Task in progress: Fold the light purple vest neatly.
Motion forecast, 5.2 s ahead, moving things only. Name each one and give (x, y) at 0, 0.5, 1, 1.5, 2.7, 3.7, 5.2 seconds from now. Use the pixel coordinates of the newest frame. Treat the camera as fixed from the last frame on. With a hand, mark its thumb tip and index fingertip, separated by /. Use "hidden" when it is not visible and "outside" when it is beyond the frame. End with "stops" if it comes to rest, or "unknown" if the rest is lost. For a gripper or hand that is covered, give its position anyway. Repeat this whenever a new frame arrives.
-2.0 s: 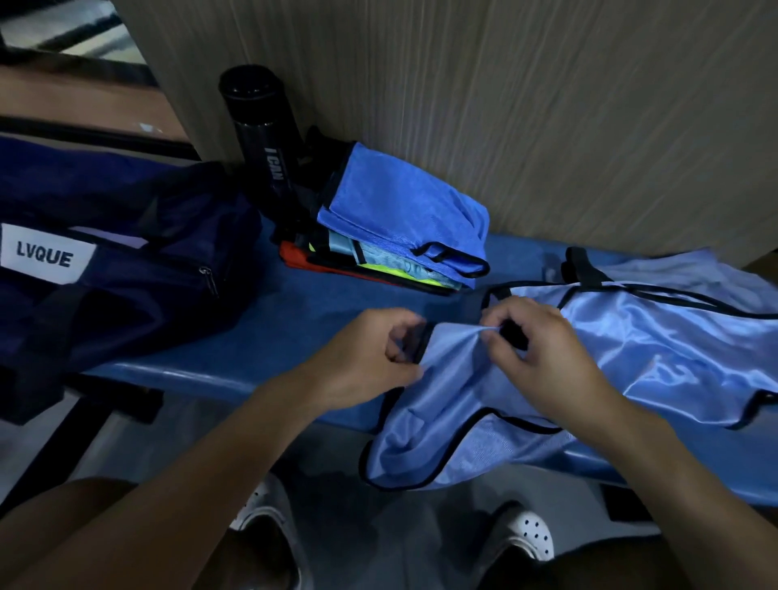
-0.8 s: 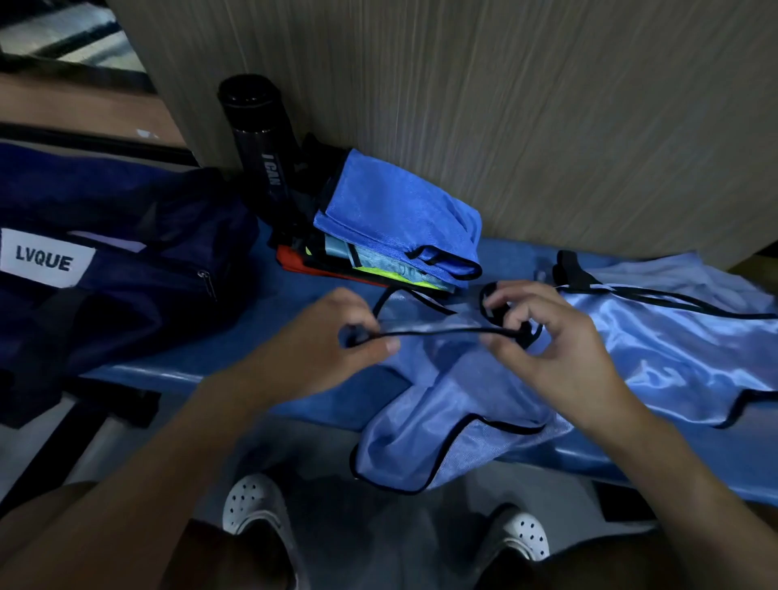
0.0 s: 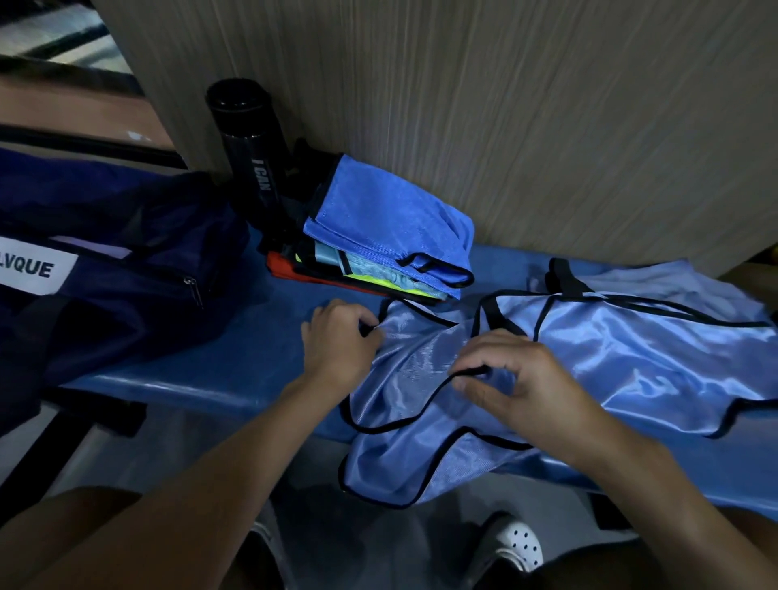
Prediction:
light purple satin vest with black trim: (577, 359) (582, 360) (583, 359) (575, 358) (589, 356) (613, 365) (581, 395)
left hand: (383, 323)/(378, 325) (394, 345)/(442, 326) (393, 345)/(422, 347) (418, 333)/(450, 316) (453, 327)/(457, 330) (468, 342)/(476, 354) (426, 394)/(417, 390)
right hand: (450, 380)/(448, 380) (449, 339)/(439, 332) (461, 319)/(454, 316) (440, 343)/(428, 336) (457, 335)/(458, 326) (487, 358)/(473, 353) (591, 381)/(581, 374)

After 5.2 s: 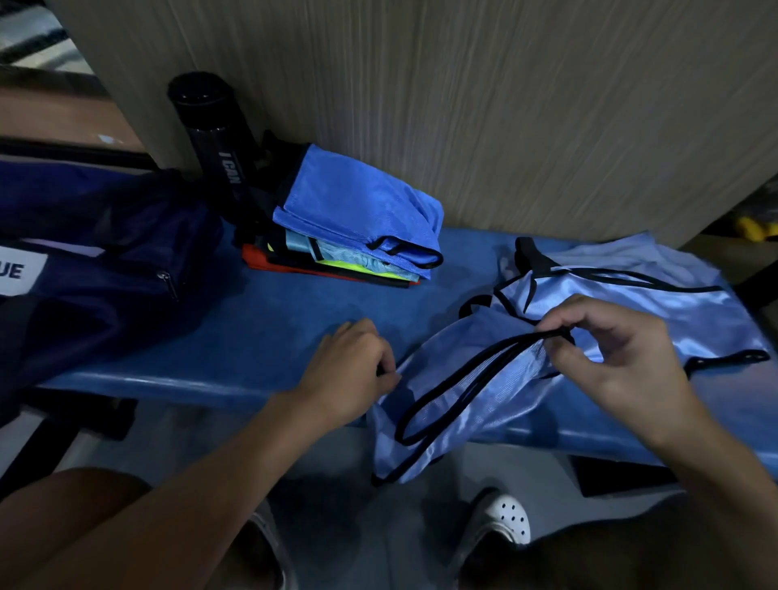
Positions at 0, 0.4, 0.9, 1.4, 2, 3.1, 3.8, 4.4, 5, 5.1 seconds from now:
light purple satin vest with black trim: (541, 359) (534, 349) (512, 357) (498, 361) (555, 325) (534, 322) (495, 333) (473, 317) (451, 333) (451, 335)
left hand: (401, 371)/(393, 368) (401, 329)/(381, 341) (361, 333)/(349, 335) (355, 326)/(343, 343) (340, 297)/(368, 295) (390, 313)/(389, 281) (267, 297)/(247, 313) (323, 354)/(322, 319) (315, 341)/(325, 305) (314, 341)/(324, 303)
right hand: (547, 344)/(536, 337) (546, 330)/(544, 323) (520, 339)/(510, 331) (496, 337)/(492, 330) (443, 324)/(431, 317) (408, 308)/(395, 297) (391, 299)/(376, 278) (402, 369)/(411, 342) (396, 427)/(397, 397) (413, 405)/(409, 397)

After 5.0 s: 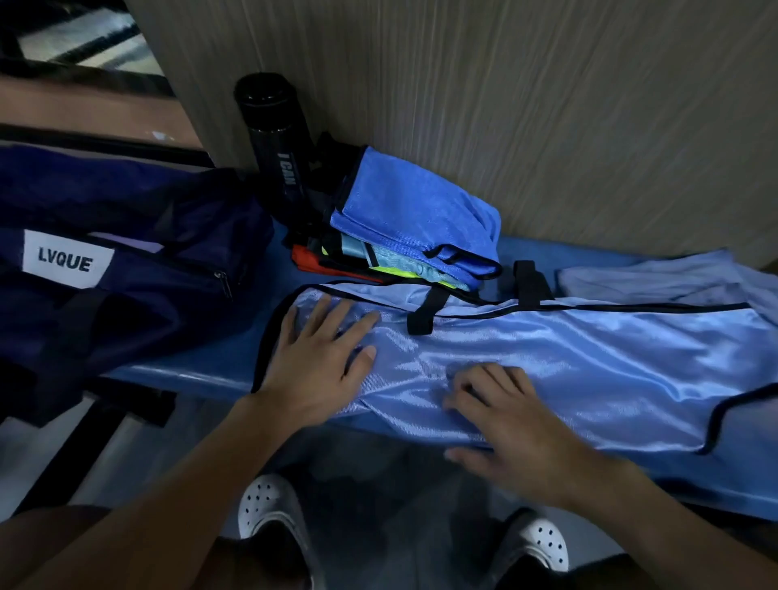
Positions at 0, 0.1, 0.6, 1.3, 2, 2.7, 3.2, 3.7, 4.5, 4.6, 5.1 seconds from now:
light purple satin vest with black trim: (511, 350) (510, 352) (509, 351) (512, 369) (474, 378) (476, 366) (477, 353) (536, 378) (541, 357) (538, 355) (573, 402)
left hand: (367, 349)/(375, 312) (366, 349)/(374, 309) (364, 381)/(370, 339) (392, 346)/(391, 305) (398, 340)/(396, 287) (413, 343)/(414, 302) (598, 333)/(590, 322) (614, 297)/(607, 303) (679, 409)/(695, 372) (675, 398)/(685, 359) (765, 365)/outside
right hand: (449, 446)/(449, 413) (467, 423)/(462, 415) (503, 403)/(490, 377) (558, 398)/(553, 362) (467, 333)/(470, 312) (487, 347)/(483, 317) (707, 343)/(732, 325) (769, 367)/(766, 363) (700, 420)/(710, 396) (700, 426)/(705, 402) outside

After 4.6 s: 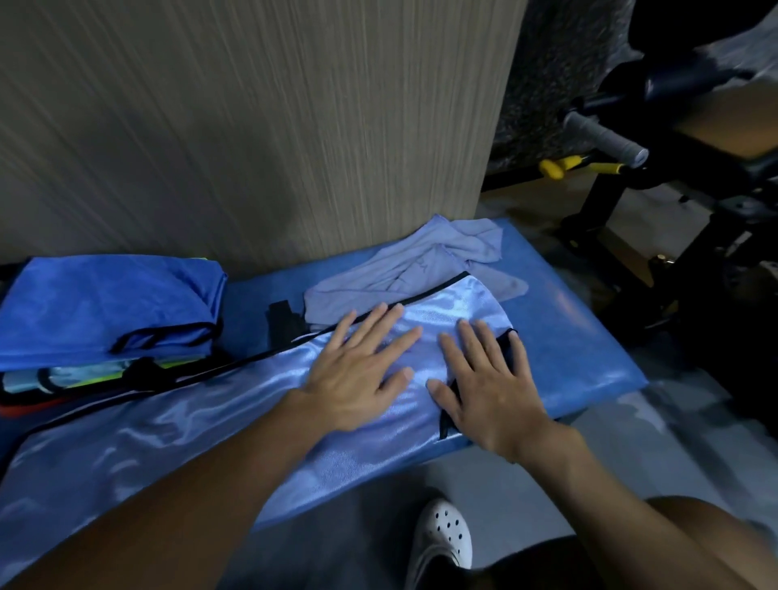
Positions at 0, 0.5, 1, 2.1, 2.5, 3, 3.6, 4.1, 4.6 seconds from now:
light purple satin vest with black trim: (286, 389) (335, 416) (290, 418) (275, 445) (283, 446) (221, 411) (153, 455) (194, 482) (154, 495)
left hand: (408, 370)/(416, 329) (467, 307)/(497, 266) (406, 298)/(411, 298) (395, 322)/(386, 318) (380, 310)/(373, 317) (372, 380)/(380, 338) (283, 401)/(296, 378) outside outside
right hand: (436, 384)/(451, 355) (497, 329)/(505, 335) (457, 343)/(458, 338) (420, 376)/(398, 345) (410, 383)/(447, 390) (399, 413)/(404, 384) (344, 400)/(357, 386) outside (39, 457)/(40, 464)

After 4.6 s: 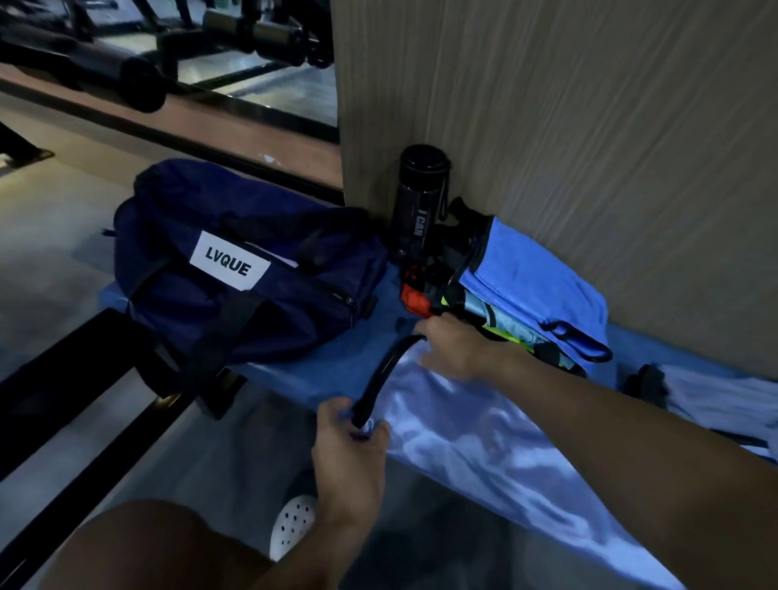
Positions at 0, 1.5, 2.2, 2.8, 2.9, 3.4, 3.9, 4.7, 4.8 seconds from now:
light purple satin vest with black trim: (523, 456) (596, 485) (611, 490) (621, 488) (625, 490) (605, 479) (610, 478) (622, 485) (635, 479)
left hand: (382, 427)/(361, 409) (548, 498)/(551, 452) (647, 443)/(628, 444) (652, 441)/(641, 451) (656, 439)/(656, 448) (658, 425)/(648, 428) (617, 434)/(614, 411) (726, 445)/(705, 437) (739, 424)/(724, 417)
right hand: (428, 354)/(420, 357) (594, 451)/(579, 391) (749, 567)/(757, 517) (768, 588)/(772, 553) (751, 580)/(749, 536) (679, 509)/(675, 506) (731, 528)/(711, 539) (760, 538)/outside outside

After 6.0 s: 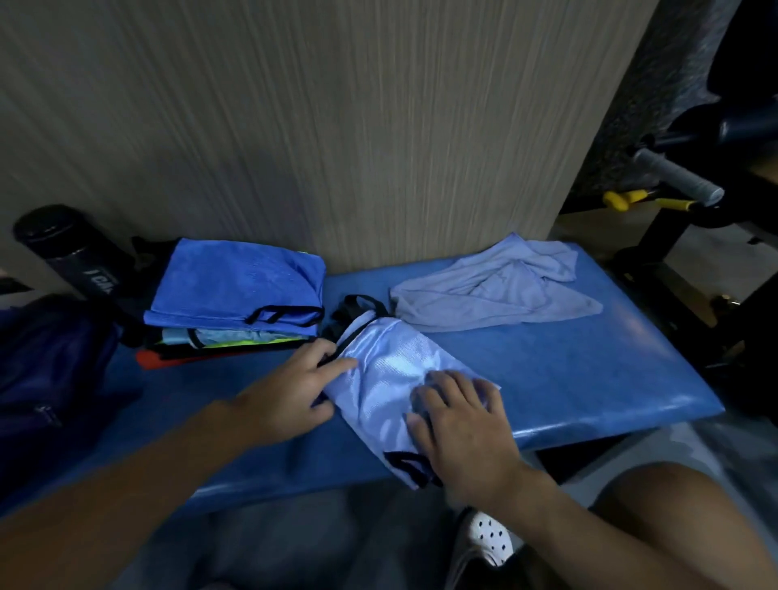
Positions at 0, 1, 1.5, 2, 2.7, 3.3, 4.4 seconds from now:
light purple satin vest with black trim: (401, 387) (427, 396) (448, 381) (453, 386) (450, 385) (445, 388) (451, 395)
left hand: (330, 401)/(354, 361) (375, 332)/(356, 343) (362, 310)/(362, 321) (437, 392)/(437, 344) (405, 412)/(368, 404) (379, 418)/(351, 417) (418, 371)/(405, 295)
right hand: (413, 416)/(422, 408) (475, 349)/(478, 341) (495, 346)/(505, 332) (469, 389)/(484, 374) (472, 396)/(477, 360) (476, 409)/(478, 377) (507, 367)/(515, 320)

